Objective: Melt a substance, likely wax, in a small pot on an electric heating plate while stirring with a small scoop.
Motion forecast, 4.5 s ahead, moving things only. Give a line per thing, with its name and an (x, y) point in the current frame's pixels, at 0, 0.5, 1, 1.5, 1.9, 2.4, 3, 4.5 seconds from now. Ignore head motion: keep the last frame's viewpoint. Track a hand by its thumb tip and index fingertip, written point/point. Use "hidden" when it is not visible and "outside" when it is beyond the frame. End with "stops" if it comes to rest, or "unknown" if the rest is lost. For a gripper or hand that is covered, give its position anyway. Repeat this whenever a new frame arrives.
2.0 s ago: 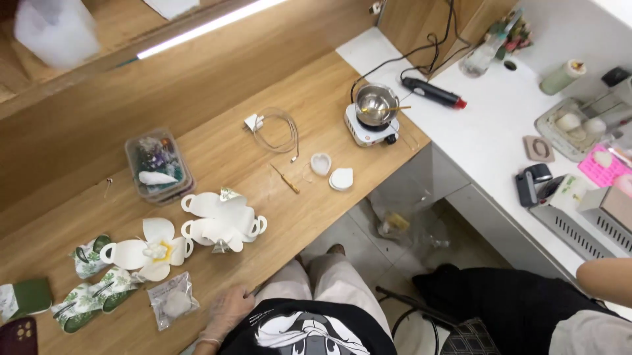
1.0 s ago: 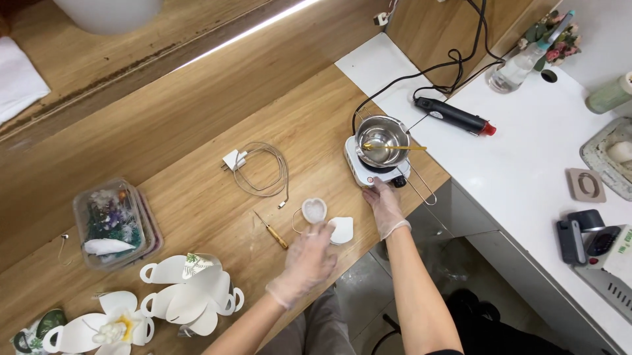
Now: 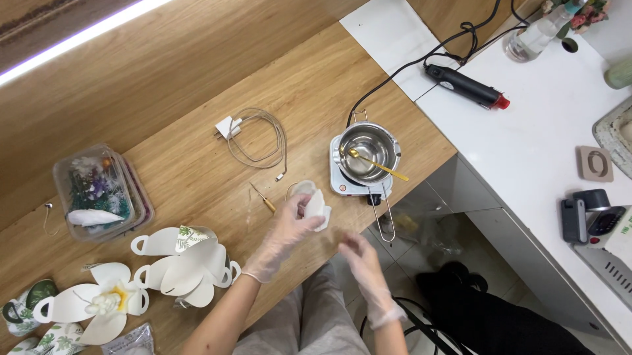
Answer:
gold long-handled scoop: (379, 166) (382, 163) (392, 153) (380, 151) (397, 155) (405, 147) (419, 138) (419, 141)
white petal-shaped mold: (315, 205) (323, 184) (337, 154) (289, 182) (257, 201) stops
white petal-shaped mold: (323, 220) (323, 220) (323, 220) (323, 220) (326, 207) (331, 188) (366, 138) (358, 142)
left hand: (323, 225)/(309, 200) (318, 193)/(314, 155) (331, 163)/(340, 140) (271, 202)/(265, 193) (327, 216)/(340, 203) (326, 178)/(326, 168) (354, 138)/(354, 126) (348, 144)/(345, 137)
right hand: (341, 246)/(343, 234) (402, 173)/(416, 165) (418, 150)/(415, 145) (395, 151)/(395, 144) (416, 152)/(408, 148) (435, 154)/(428, 152) (440, 157)/(433, 150) (440, 160)/(433, 153)

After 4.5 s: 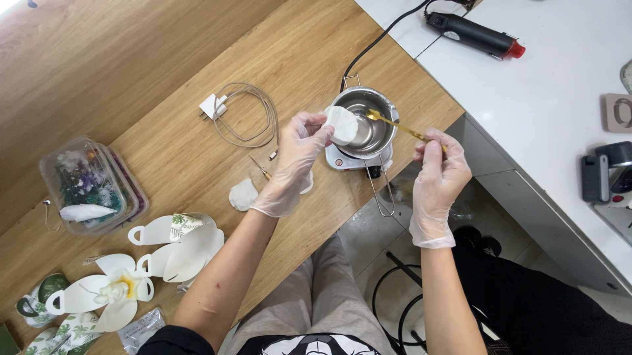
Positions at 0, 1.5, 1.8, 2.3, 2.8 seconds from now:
gold long-handled scoop: (400, 126) (391, 142) (378, 129) (386, 125) (397, 121)
white petal-shaped mold: (341, 124) (336, 136) (337, 130) (346, 125) (344, 122)
left hand: (331, 127)/(327, 118) (325, 142)/(320, 132) (326, 136)/(321, 126) (333, 130)/(328, 122) (335, 130)/(329, 120)
right hand: (434, 142)/(427, 134) (417, 152)/(410, 146) (406, 130)/(398, 128) (424, 141)/(416, 133) (423, 133)/(418, 125)

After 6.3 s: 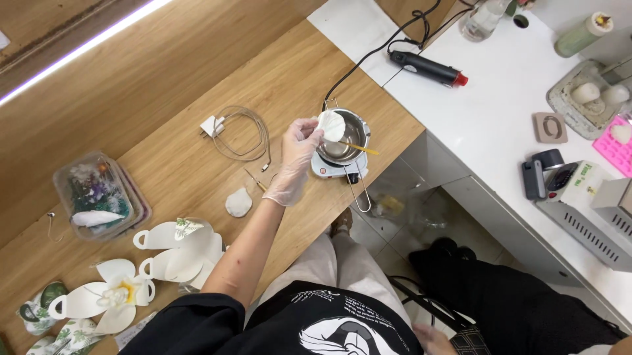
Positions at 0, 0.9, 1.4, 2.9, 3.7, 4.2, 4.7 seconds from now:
gold long-handled scoop: (357, 147) (372, 124) (364, 127) (376, 116) (368, 127) (374, 114) (383, 110)
white petal-shaped mold: (331, 125) (324, 117) (315, 120) (334, 116) (331, 111) (334, 107) (335, 108)
left hand: (322, 127)/(319, 118) (318, 125)/(311, 116) (310, 131)/(304, 121) (331, 116)/(327, 113) (329, 119)/(323, 113) (336, 118)/(321, 94) (338, 121)/(329, 99)

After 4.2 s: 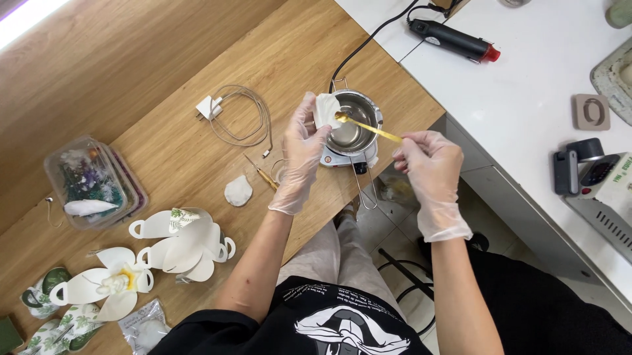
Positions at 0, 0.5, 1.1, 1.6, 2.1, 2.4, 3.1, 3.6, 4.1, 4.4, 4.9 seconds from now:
gold long-handled scoop: (371, 128) (382, 123) (366, 136) (368, 131) (359, 133) (375, 125) (381, 123) (372, 129) (369, 129) (375, 123) (372, 128)
white petal-shaped mold: (327, 111) (328, 113) (325, 113) (329, 114) (318, 111) (324, 115) (327, 119) (321, 124) (338, 125) (330, 126) (330, 128)
left hand: (329, 126)/(311, 95) (331, 128)/(321, 101) (325, 129)/(322, 109) (330, 128)/(326, 111) (321, 128)/(303, 93) (329, 130)/(307, 95) (331, 131)/(313, 104) (312, 127)/(306, 114) (324, 119)/(324, 114) stops
right hand: (407, 141)/(402, 140) (408, 135)/(404, 134) (399, 139)/(396, 141) (403, 142)/(398, 141) (393, 128)/(391, 129) (406, 140)/(401, 138) (407, 127)/(403, 127) (402, 136)/(397, 138) (404, 140)/(399, 138) (400, 126)/(398, 126) (402, 141)/(397, 141)

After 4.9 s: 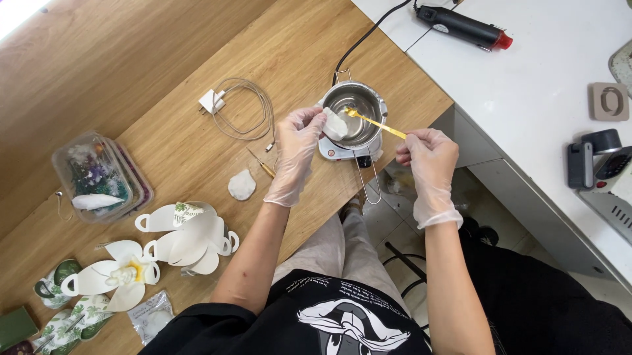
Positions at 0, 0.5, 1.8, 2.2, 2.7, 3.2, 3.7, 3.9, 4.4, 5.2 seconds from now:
white petal-shaped mold: (334, 124) (334, 122) (333, 120) (331, 117) (339, 121) (326, 118) (333, 118) (340, 120) (328, 117) (333, 110)
left hand: (323, 113)/(323, 109) (324, 115)/(325, 109) (325, 117)/(325, 106) (321, 114)/(318, 105) (323, 116)/(321, 111) (316, 119)/(313, 108) (317, 117)/(316, 109) (322, 117)/(322, 111) (320, 118)/(315, 106) (334, 127)/(316, 94)
right hand: (408, 139)/(403, 138) (407, 129)/(403, 128) (402, 123)/(399, 124) (404, 136)/(399, 136) (396, 142)/(391, 141) (402, 127)/(398, 128) (407, 136)/(401, 135) (401, 140)/(395, 139) (403, 126)/(400, 126) (404, 149)/(399, 147)

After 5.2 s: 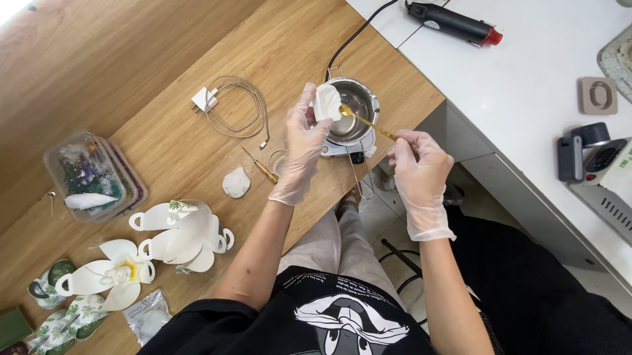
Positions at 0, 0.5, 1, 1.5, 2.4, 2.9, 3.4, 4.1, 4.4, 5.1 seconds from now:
gold long-handled scoop: (370, 124) (372, 120) (366, 121) (375, 128) (373, 114) (374, 121) (360, 127) (358, 120) (371, 114) (369, 115)
white petal-shaped mold: (327, 103) (322, 105) (316, 103) (321, 102) (330, 116) (340, 121) (327, 115) (337, 121) (330, 114) (331, 113)
left hand: (329, 120)/(310, 87) (321, 119)/(305, 92) (322, 119)/(302, 92) (325, 117)/(314, 95) (311, 100)/(315, 101) (324, 105)/(324, 107) (316, 102)/(314, 101) (319, 103)/(320, 105) (320, 103)/(318, 101) (314, 101)/(314, 103)
right hand: (399, 141)/(393, 139) (399, 121)/(397, 121) (399, 135)/(394, 133) (400, 143)/(397, 140) (408, 129)/(403, 128) (399, 136)/(395, 135) (390, 127)/(385, 130) (393, 136)/(388, 134) (398, 123)/(394, 124) (403, 133)/(399, 131)

